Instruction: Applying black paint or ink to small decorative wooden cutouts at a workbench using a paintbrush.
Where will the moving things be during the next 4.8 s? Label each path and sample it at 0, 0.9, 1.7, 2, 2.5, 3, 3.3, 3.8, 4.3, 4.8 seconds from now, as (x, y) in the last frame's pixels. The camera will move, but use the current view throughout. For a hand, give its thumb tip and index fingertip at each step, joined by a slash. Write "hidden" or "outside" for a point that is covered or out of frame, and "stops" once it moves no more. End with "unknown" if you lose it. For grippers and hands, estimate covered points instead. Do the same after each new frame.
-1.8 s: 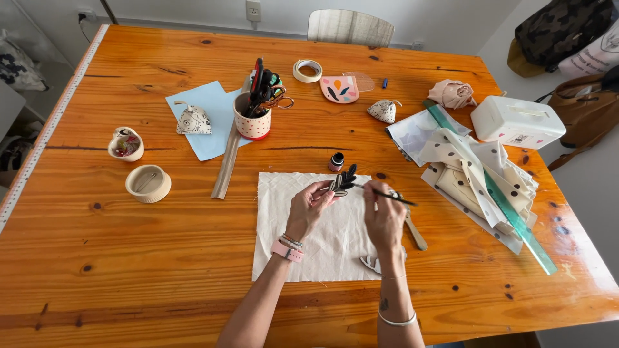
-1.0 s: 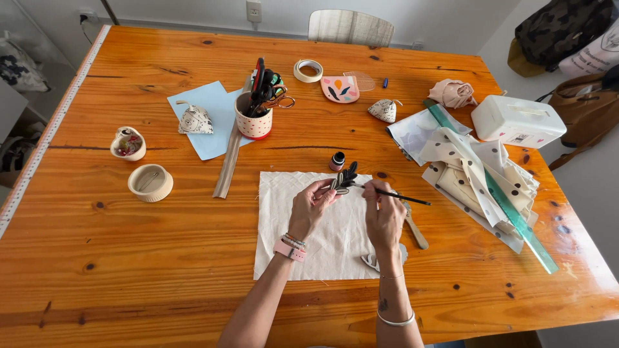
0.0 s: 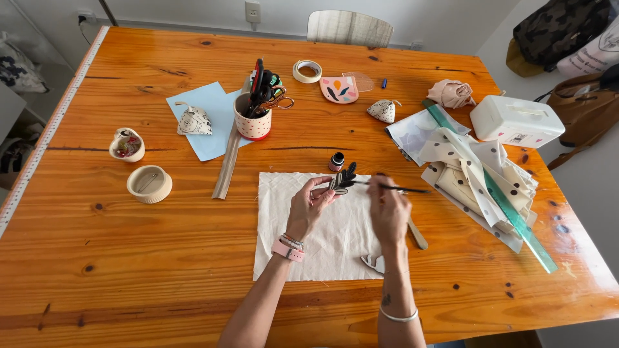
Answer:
black leaf-shaped wooden cutout: (343, 179) (315, 166) (317, 168) (317, 168) (323, 178) (329, 181) stops
thin black paintbrush: (389, 187) (354, 144) (391, 150) (387, 161) (394, 163) (385, 163) (382, 164) (390, 166) (379, 185) (381, 186)
left hand: (333, 190)/(332, 178) (301, 173)/(298, 167) (302, 174)/(299, 168) (303, 174)/(300, 167) (309, 177)/(308, 168) (312, 178)/(314, 172) stops
right hand: (370, 183)/(368, 182) (341, 148)/(344, 150) (373, 147)/(371, 153) (374, 154)/(372, 160) (374, 160)/(366, 165) (362, 164)/(357, 169) (356, 166)/(354, 170) (367, 164)/(364, 167) (356, 178)/(354, 178) (357, 178)/(355, 179)

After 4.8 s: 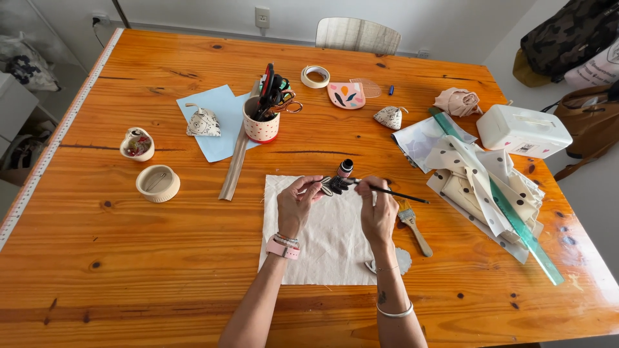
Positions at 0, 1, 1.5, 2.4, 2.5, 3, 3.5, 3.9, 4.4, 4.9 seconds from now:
thin black paintbrush: (387, 191) (377, 190) (374, 195) (388, 187) (392, 189) (382, 196) (390, 187) (373, 201) (378, 203) (381, 196)
left hand: (320, 182)/(321, 176) (320, 183)/(322, 176) (320, 183)/(321, 176) (323, 185)/(323, 180) (323, 185)/(321, 180) (324, 185)/(320, 182) (329, 190)/(328, 175) (331, 192)/(328, 182) (324, 185)/(320, 184) (326, 184)/(323, 183)
right hand: (363, 183)/(360, 184) (355, 185)/(353, 186) (352, 190)/(351, 192) (366, 182)/(363, 185) (373, 182)/(371, 184) (358, 187)/(358, 187) (372, 177)/(370, 177) (353, 193)/(354, 192) (357, 196)/(354, 198) (360, 193)/(357, 195)

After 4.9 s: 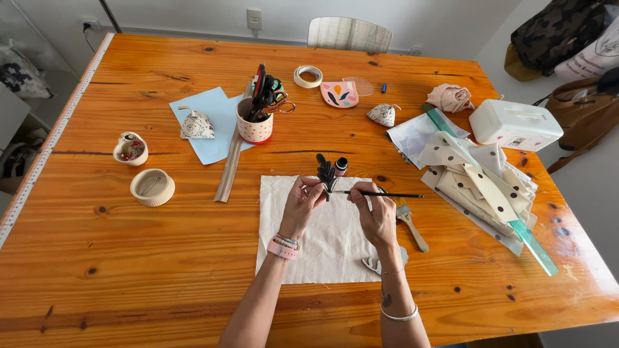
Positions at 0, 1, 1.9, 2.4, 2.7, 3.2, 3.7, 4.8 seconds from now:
black leaf-shaped wooden cutout: (326, 173) (319, 171) (311, 167) (312, 168) (314, 169) (322, 174) (327, 178) (331, 180)
thin black paintbrush: (375, 193) (429, 176) (368, 146) (391, 155) (390, 162) (386, 172) (377, 169) (381, 167)
left hand: (321, 183)/(318, 183) (315, 180)/(312, 179) (306, 176)/(304, 173) (308, 178)/(306, 175) (310, 178)/(309, 176) (315, 183)/(313, 178) (322, 187)/(319, 182) (327, 190)/(325, 186)
right hand: (354, 191)/(351, 193) (414, 170)/(409, 175) (353, 150)/(355, 152) (377, 151)/(373, 158) (378, 158)/(372, 164) (372, 171)/(361, 178) (360, 170)/(354, 180) (362, 168)/(357, 179)

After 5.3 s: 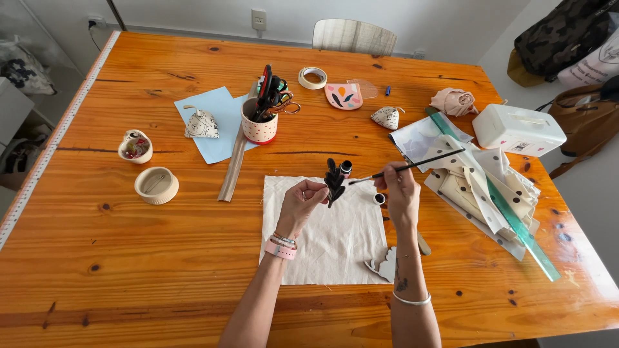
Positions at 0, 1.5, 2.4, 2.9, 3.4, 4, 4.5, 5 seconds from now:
black leaf-shaped wooden cutout: (334, 181) (326, 175) (323, 173) (326, 172) (325, 172) (324, 172) (323, 179) (323, 181)
thin black paintbrush: (405, 167) (368, 223) (382, 229) (378, 207) (380, 208) stops
left hand: (329, 190)/(327, 186) (322, 183)/(319, 181) (320, 180)/(318, 178) (321, 182)/(319, 180) (321, 182)/(319, 179) (324, 185)/(320, 181) (321, 184)/(321, 168) (322, 185)/(311, 171)
right hand: (390, 165)/(380, 174) (352, 211)/(347, 208) (362, 209)/(357, 202) (361, 193)/(357, 189) (360, 199)/(354, 198) stops

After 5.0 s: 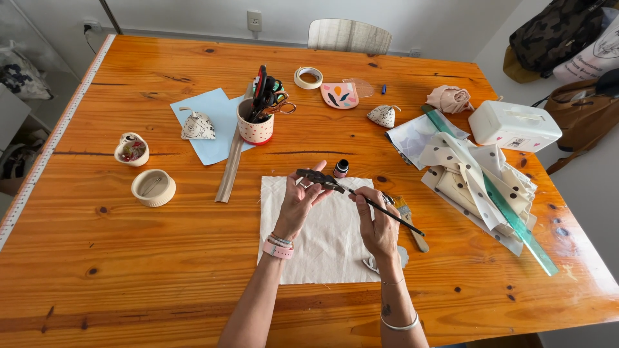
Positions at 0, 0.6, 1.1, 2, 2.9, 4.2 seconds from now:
thin black paintbrush: (379, 208) (401, 190) (403, 182) (408, 181) (389, 191) (403, 188)
right hand: (359, 196)/(354, 193) (384, 184)/(371, 189) (387, 176)/(373, 184) (391, 177)/(380, 184) (370, 187)/(366, 188) (384, 182)/(375, 185)

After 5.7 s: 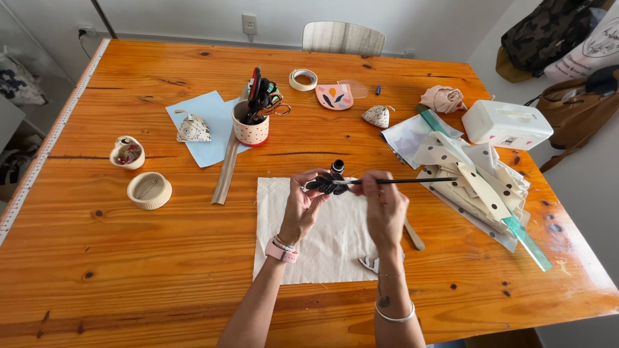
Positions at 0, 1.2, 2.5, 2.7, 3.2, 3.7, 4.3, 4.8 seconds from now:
black leaf-shaped wooden cutout: (326, 184) (330, 184) (329, 183) (321, 178) (320, 179) (314, 175) (314, 180) (314, 182)
thin black paintbrush: (393, 181) (381, 181) (399, 179) (404, 181) (399, 187) (428, 187) (407, 224) (396, 235)
left hand: (329, 194)/(316, 176) (328, 195)/(321, 174) (326, 192)/(317, 171) (319, 188)/(307, 167) (319, 189)/(307, 167) (313, 184)/(299, 164) (311, 187)/(296, 168) (311, 188)/(297, 171)
right hand: (368, 175)/(359, 180) (359, 176)/(349, 181) (377, 172)/(367, 178) (388, 179)/(376, 186) (376, 180)/(368, 186) (412, 185)/(404, 197) (398, 220)/(398, 214) (399, 234)/(384, 225)

